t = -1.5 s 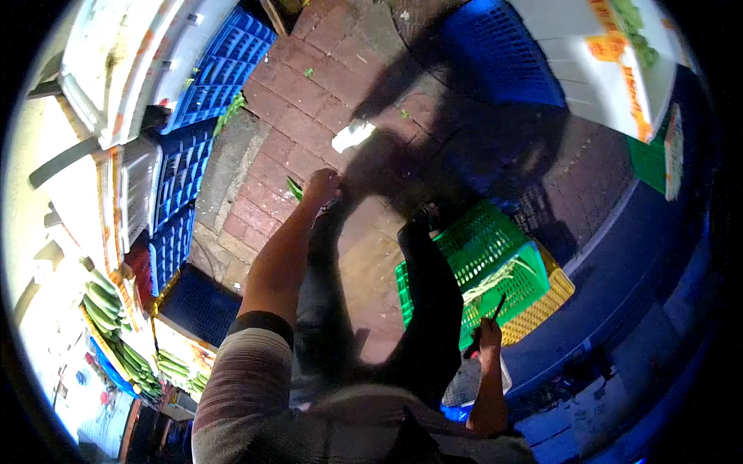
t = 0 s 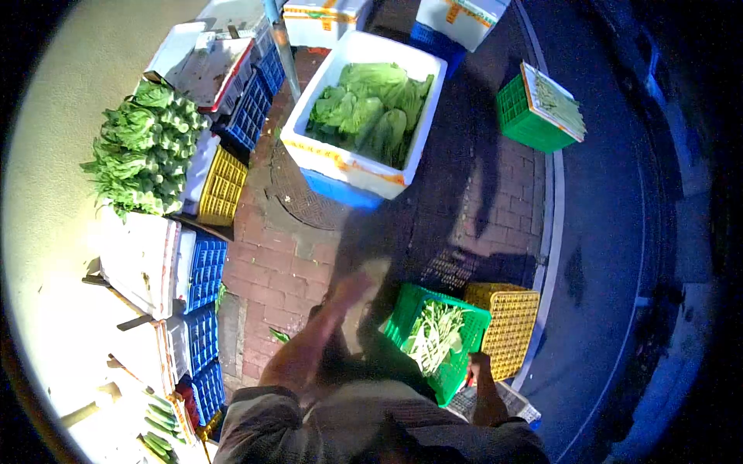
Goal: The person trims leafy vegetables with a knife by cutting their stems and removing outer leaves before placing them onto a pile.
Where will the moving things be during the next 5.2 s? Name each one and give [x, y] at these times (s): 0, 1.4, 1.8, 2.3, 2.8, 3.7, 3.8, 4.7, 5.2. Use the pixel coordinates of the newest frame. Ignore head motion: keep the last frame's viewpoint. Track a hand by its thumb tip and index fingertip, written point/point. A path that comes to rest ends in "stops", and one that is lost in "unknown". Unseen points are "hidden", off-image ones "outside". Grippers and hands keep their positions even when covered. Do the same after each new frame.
knife with red and black handle: [470, 374] hidden [418, 70] [445, 87] [422, 112] [489, 305] [492, 311] [493, 319] [493, 301]
head of mustard greens: [377, 81] [369, 61] [368, 62] [379, 85] [383, 200] [490, 325] [493, 328] [532, 348] [521, 333]
left hand: [374, 286]/[367, 285] [375, 175]/[376, 182] [385, 150]/[386, 157] [395, 108]/[392, 116] [399, 212]/[384, 202] [495, 329]/[477, 324] [499, 332]/[480, 326] [532, 338]/[522, 338] [524, 319]/[514, 320]
right hand: [468, 356]/[469, 358] [398, 74]/[397, 64] [396, 65]/[402, 65] [424, 89]/[426, 93] [397, 112]/[401, 131] [493, 300]/[477, 314] [495, 305]/[481, 320] [486, 357]/[492, 335] [495, 338]/[484, 328]

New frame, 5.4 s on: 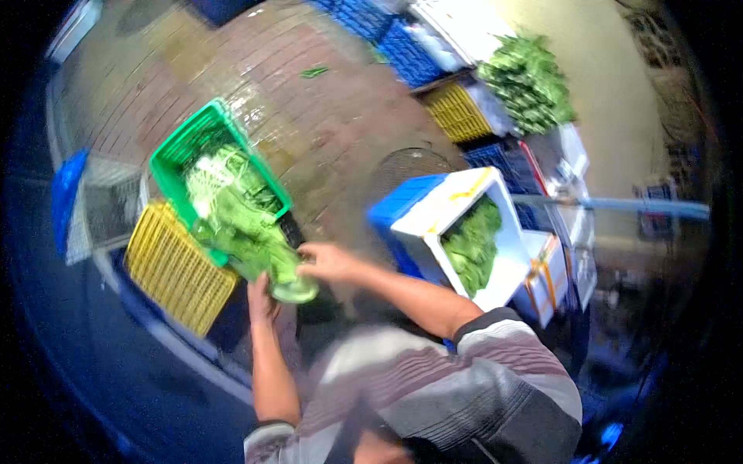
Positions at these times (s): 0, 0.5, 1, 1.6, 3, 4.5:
knife with red and black handle: [345, 275] [445, 324] [506, 349] [537, 339] [568, 139] hidden
head of mustard greens: [258, 241] [464, 260] [527, 303] [554, 305] [585, 125] [564, 114]
left hand: [266, 271]/[265, 257] [462, 289]/[449, 271] [518, 303]/[507, 290] [519, 278]/[513, 277] [520, 225]/[513, 226] [537, 259]/[526, 253]
right hand: [300, 273]/[302, 251] [453, 302]/[450, 287] [516, 328]/[506, 320] [549, 325]/[541, 317] [575, 126]/[572, 125] [539, 268]/[538, 267]

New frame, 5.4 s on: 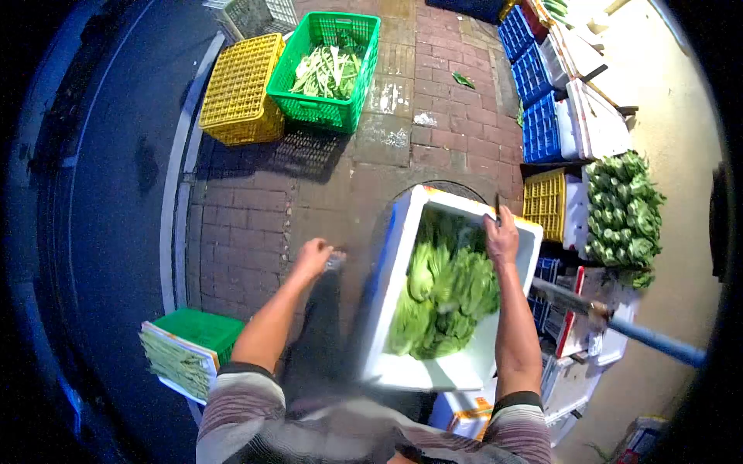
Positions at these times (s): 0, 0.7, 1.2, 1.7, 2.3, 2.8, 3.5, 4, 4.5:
knife with red and black handle: [498, 209] hidden hidden [485, 199] [458, 270] [432, 324] [408, 391] [346, 376] [363, 379]
green plastic basket of vegetable trimmings: [325, 72] [321, 80] [323, 85] [334, 149] [332, 234] stops
black plastic crate: [309, 152] [309, 152] [298, 145] [299, 242] [291, 320] stops
head of mustard greens: [425, 267] [425, 267] [425, 267] [425, 267] [425, 267] [442, 263] [348, 321] [334, 320] [331, 328]
left hand: [331, 247]/[323, 243] [346, 117]/[337, 101] [355, 118]/[346, 110] [355, 225]/[349, 213] [352, 325]/[346, 318] [341, 345]/[337, 339] [334, 343]/[351, 329] [306, 335]/[330, 325] [307, 339]/[327, 332]
right hand: [488, 217]/[499, 207] [482, 209]/[492, 201] [481, 208]/[491, 199] [473, 204]/[486, 202] [430, 307]/[442, 296] [438, 292]/[440, 290] [404, 360]/[397, 355] [342, 385]/[354, 351] [338, 393]/[338, 362]

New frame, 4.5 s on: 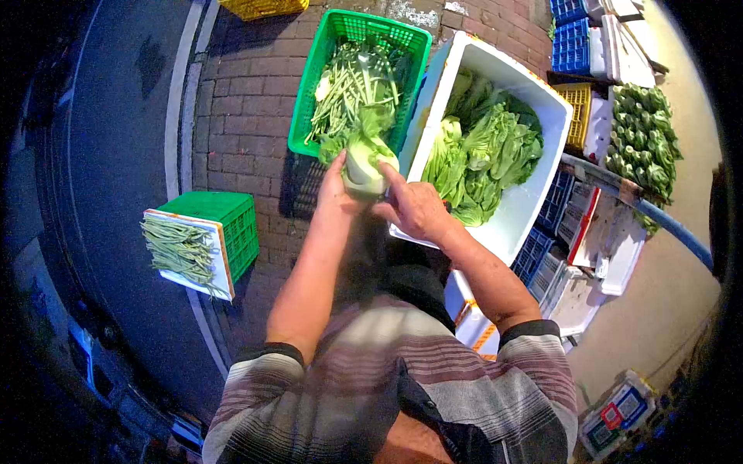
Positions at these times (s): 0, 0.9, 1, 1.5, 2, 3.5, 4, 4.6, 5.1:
knife with red and black handle: [410, 190] [449, 195] [446, 191] [390, 188] hidden [616, 236] [568, 259] [519, 290] [522, 299]
head of mustard greens: [363, 157] [353, 170] [350, 171] [312, 166] [407, 159] [645, 233] stops
head of mustard greens: hidden hidden hidden hidden hidden hidden [521, 156] [498, 127] [498, 146]
left hand: [343, 149]/[366, 145] [336, 164]/[355, 163] [334, 165]/[354, 164] [295, 170]/[314, 158] [390, 208]/[385, 188] [549, 197]/[541, 178] [522, 185]/[508, 168] [502, 159]/[479, 137] [506, 160]/[499, 158]
right hand: [378, 210]/[382, 165] [385, 208]/[370, 183] [383, 206]/[367, 185] [368, 131]/[368, 157] [401, 232]/[418, 187] [637, 231]/[626, 235] [584, 234]/[575, 235] [530, 266]/[517, 267] [531, 270]/[518, 269]

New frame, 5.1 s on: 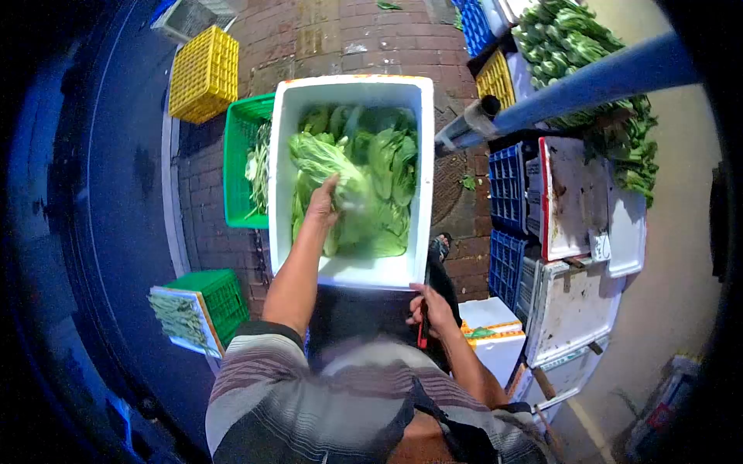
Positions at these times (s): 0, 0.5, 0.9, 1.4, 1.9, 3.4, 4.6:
knife with red and black handle: [423, 325] [268, 236] [236, 240] [218, 240] [247, 235] [398, 274] [408, 319]
head of mustard greens: [329, 166] [260, 223] [230, 230] [214, 239] [204, 247] [359, 230] [366, 257]
left hand: [336, 176]/[343, 177] [234, 224]/[259, 204] [215, 231]/[228, 214] [203, 241]/[214, 225] [191, 252]/[203, 236] [348, 254]/[346, 236] [341, 205]/[338, 209]
right hand: [423, 286]/[411, 289] [275, 247]/[267, 206] [245, 249]/[229, 215] [227, 242]/[209, 227] [212, 212]/[217, 207] [386, 252]/[384, 243] [402, 271]/[388, 277]

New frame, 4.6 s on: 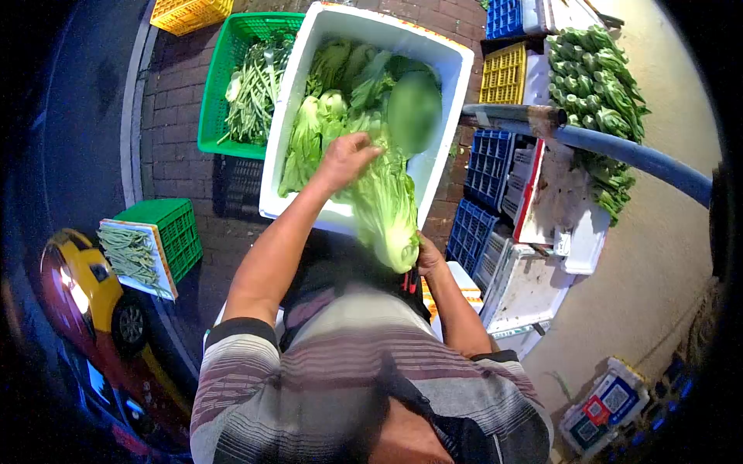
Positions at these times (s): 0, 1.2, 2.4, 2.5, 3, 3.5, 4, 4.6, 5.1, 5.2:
knife with red and black handle: [411, 276] hidden hidden hidden [423, 283] [525, 286] [581, 236] [577, 226] stops
head of mustard greens: [387, 209] [333, 185] [332, 188] [329, 190] [381, 182] [564, 250] [604, 230] [602, 214] stops
left hand: [379, 151]/[370, 153] [316, 163]/[313, 161] [242, 179]/[246, 181] [226, 183]/[231, 183] outside [527, 187]/[520, 179] [452, 175]/[438, 166] [440, 170]/[428, 160] [447, 171]/[435, 162] [444, 169]/[434, 164]
right hand: [412, 227]/[393, 230] [380, 203]/[371, 208] [360, 188]/[357, 197] [358, 190]/[355, 197] [409, 224]/[394, 231] [560, 274]/[554, 260] [602, 235]/[597, 232] [601, 218]/[592, 220] [602, 225]/[592, 224] [599, 226]/[589, 224]

